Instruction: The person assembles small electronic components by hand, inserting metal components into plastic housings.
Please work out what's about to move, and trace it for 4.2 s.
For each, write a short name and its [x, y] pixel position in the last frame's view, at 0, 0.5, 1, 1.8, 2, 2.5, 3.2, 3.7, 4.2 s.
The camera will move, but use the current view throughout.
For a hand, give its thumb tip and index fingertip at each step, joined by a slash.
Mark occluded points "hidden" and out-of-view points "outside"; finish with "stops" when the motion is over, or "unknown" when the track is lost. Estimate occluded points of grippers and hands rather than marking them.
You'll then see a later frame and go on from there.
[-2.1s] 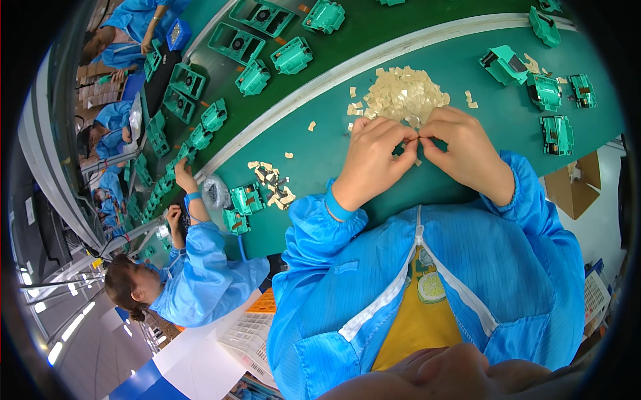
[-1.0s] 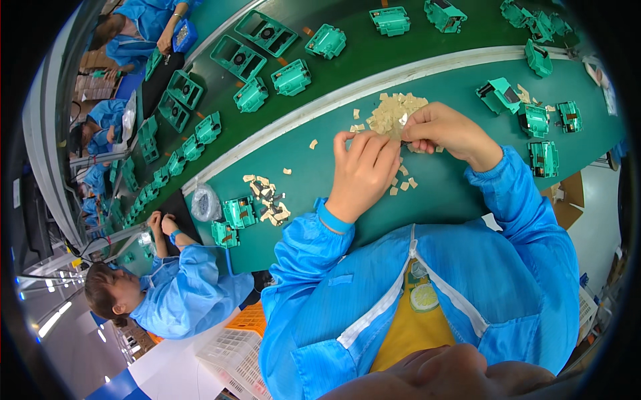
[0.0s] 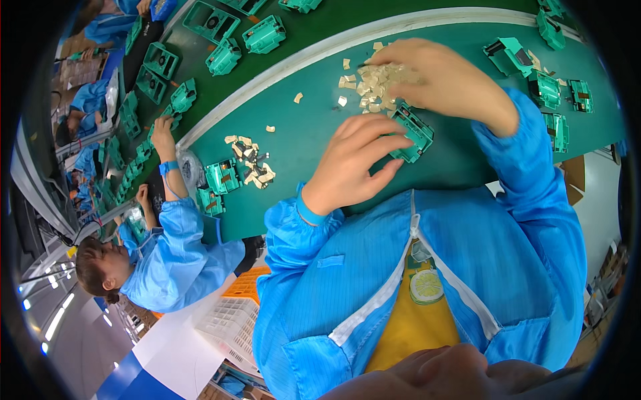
green plastic housing: [411, 134] [412, 128] [413, 124] [416, 120] [417, 120] [416, 125] [416, 127] [424, 117] [421, 118]
small black flexible strip: [431, 127] [447, 142] [442, 144] [443, 142] [442, 141] [436, 143] [426, 147] stops
left hand: [395, 159]/[406, 141] [419, 157]/[423, 120] [418, 154]/[424, 120] [421, 151]/[427, 119] [422, 151]/[425, 118] [420, 158]/[415, 112] [420, 165]/[408, 113] [413, 156]/[405, 111] [408, 154]/[403, 112]
right hand: [401, 93]/[374, 72] [445, 145]/[450, 144] [437, 146]/[443, 144] [436, 146]/[444, 144] [440, 145]/[447, 143] [441, 149]/[439, 137] [437, 148]/[442, 147] [434, 145]/[438, 146] [431, 145]/[437, 147]

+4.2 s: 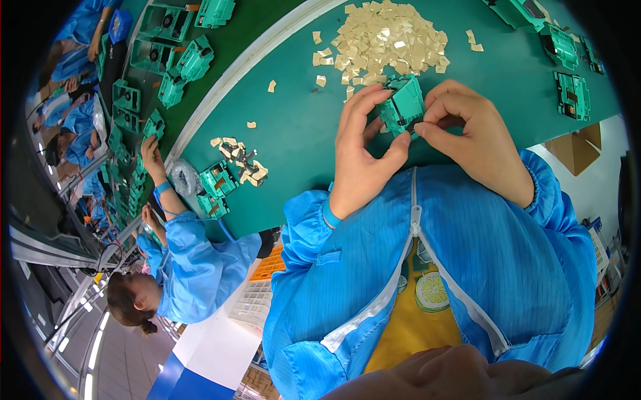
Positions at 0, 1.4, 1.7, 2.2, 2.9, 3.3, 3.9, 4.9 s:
green plastic housing: [403, 105] outside outside stops
small black flexible strip: hidden hidden hidden hidden [266, 132] [299, 108] [385, 102] [388, 89]
left hand: [399, 136]/[387, 90] [245, 150]/[239, 148] [221, 143]/[212, 141] [238, 138]/[236, 141] [236, 157]/[245, 153] [282, 131]/[268, 121] [370, 108]/[372, 97] [380, 101]/[378, 94]
right hand: [424, 126]/[432, 128] outside outside [387, 50]/[381, 41] [271, 141]/[265, 130] [312, 115]/[300, 104] [395, 106]/[385, 108] [400, 93]/[398, 92]

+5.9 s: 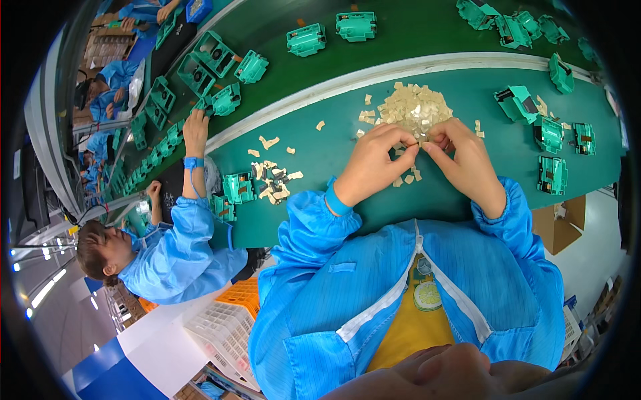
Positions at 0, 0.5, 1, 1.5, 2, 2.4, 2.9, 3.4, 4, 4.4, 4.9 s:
green plastic housing: [477, 13] [477, 13] [477, 13] [477, 13] [477, 13] [477, 13] [426, 188] [426, 164] [423, 159] [424, 156] [428, 155]
small black flexible strip: [420, 143] [418, 151] [416, 149] [403, 132] [406, 131] [391, 134] [372, 137] [453, 176] stops
left hand: [414, 152]/[410, 145] [412, 158]/[412, 152] [408, 158]/[408, 150] [392, 137]/[390, 131] [393, 136]/[396, 133] [376, 140]/[374, 135] [382, 169]/[381, 158] [427, 196]/[439, 161] [429, 192]/[433, 156] [428, 190]/[433, 155] [428, 186]/[433, 155]
right hand: [432, 145]/[434, 142] [423, 157]/[424, 151] [424, 152]/[423, 148] [426, 118]/[425, 109] [408, 124]/[420, 138] [448, 1]/outside [429, 172]/[387, 130] [457, 173]/[462, 175] [449, 185]/[459, 186] [446, 184]/[456, 184] [444, 183]/[454, 184]

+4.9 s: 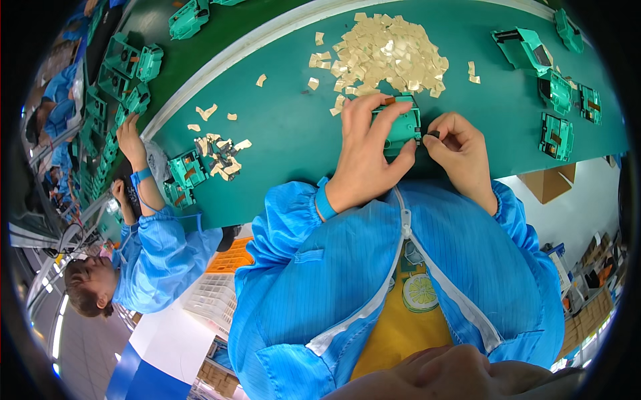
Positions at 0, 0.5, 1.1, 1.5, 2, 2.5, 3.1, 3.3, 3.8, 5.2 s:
green plastic housing: [400, 124] [403, 123] [405, 121] [409, 121] [411, 121] [414, 123] [415, 120] [410, 120] [406, 121] outside
small black flexible strip: [431, 135] [431, 135] [431, 136] [432, 134] [431, 134] [425, 138] [415, 141] [411, 143] [405, 144] hidden
left hand: [403, 144]/[407, 107] [404, 144]/[406, 105] [404, 145]/[408, 105] [405, 145]/[407, 105] [405, 147]/[408, 105] [409, 151]/[407, 103] [397, 156]/[398, 105] [394, 156]/[394, 103] [389, 153]/[389, 102] [223, 149]/[218, 145]
right hand: [424, 139]/[437, 141] [425, 139]/[437, 141] [424, 139]/[436, 140] [426, 138]/[436, 140] [428, 139]/[436, 141] [433, 136]/[440, 137] [424, 144]/[427, 146] [420, 146]/[424, 146] [412, 147]/[420, 147] outside

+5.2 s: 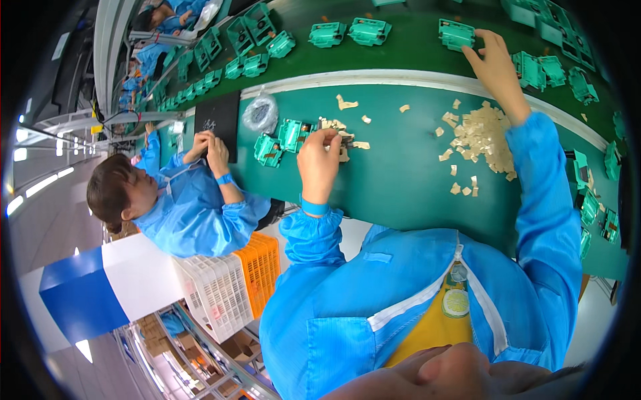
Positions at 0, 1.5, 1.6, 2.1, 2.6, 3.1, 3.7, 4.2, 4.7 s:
green plastic housing: [456, 35] [469, 29] stops
small black flexible strip: hidden [496, 164] [495, 165] [492, 169] [490, 173] [497, 166] [490, 168] [490, 167] [483, 145]
left hand: [338, 138]/[335, 133] [489, 167]/[492, 160] [487, 168]/[490, 160] [481, 175]/[484, 168] [482, 175]/[481, 170] [488, 166]/[492, 158] [483, 173]/[484, 167] [482, 174]/[484, 168] [476, 145]/[477, 140]
right hand: [468, 47]/[477, 36] [499, 168]/[500, 159] [499, 168]/[503, 155] [495, 175]/[503, 160] [495, 177]/[502, 162] [503, 171]/[505, 157] [493, 176]/[493, 170] [495, 178]/[494, 170] [506, 146]/[508, 143]

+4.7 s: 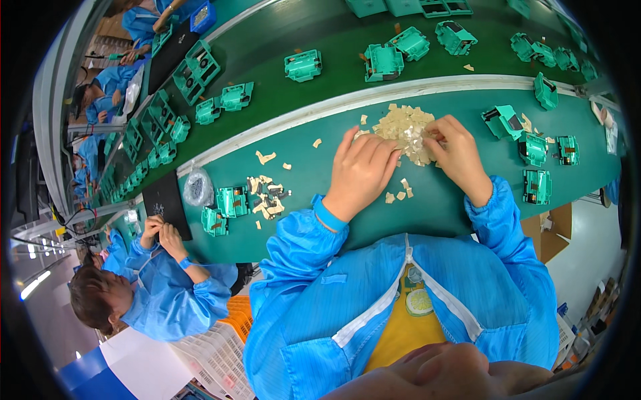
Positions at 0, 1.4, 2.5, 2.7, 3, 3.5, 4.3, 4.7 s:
green plastic housing: [456, 38] [441, 44] [433, 194] [435, 194] [433, 206] [424, 190] [426, 184] [429, 182]
small black flexible strip: [402, 150] [465, 0] [467, 140] [466, 155] [451, 151] [452, 178] [447, 200] [447, 198]
left hand: [395, 152]/[394, 148] [384, 163]/[384, 158] [420, 222]/[418, 180] [421, 223]/[418, 182] [421, 233]/[412, 194] [416, 220]/[428, 185] [426, 210]/[432, 176] [428, 207]/[433, 176]
right hand: [427, 137]/[429, 134] [454, 46]/[468, 11] [456, 188]/[466, 150] [459, 199]/[468, 162] [449, 198]/[452, 156] [460, 176]/[459, 170] [442, 203]/[450, 198] [441, 203]/[449, 199]

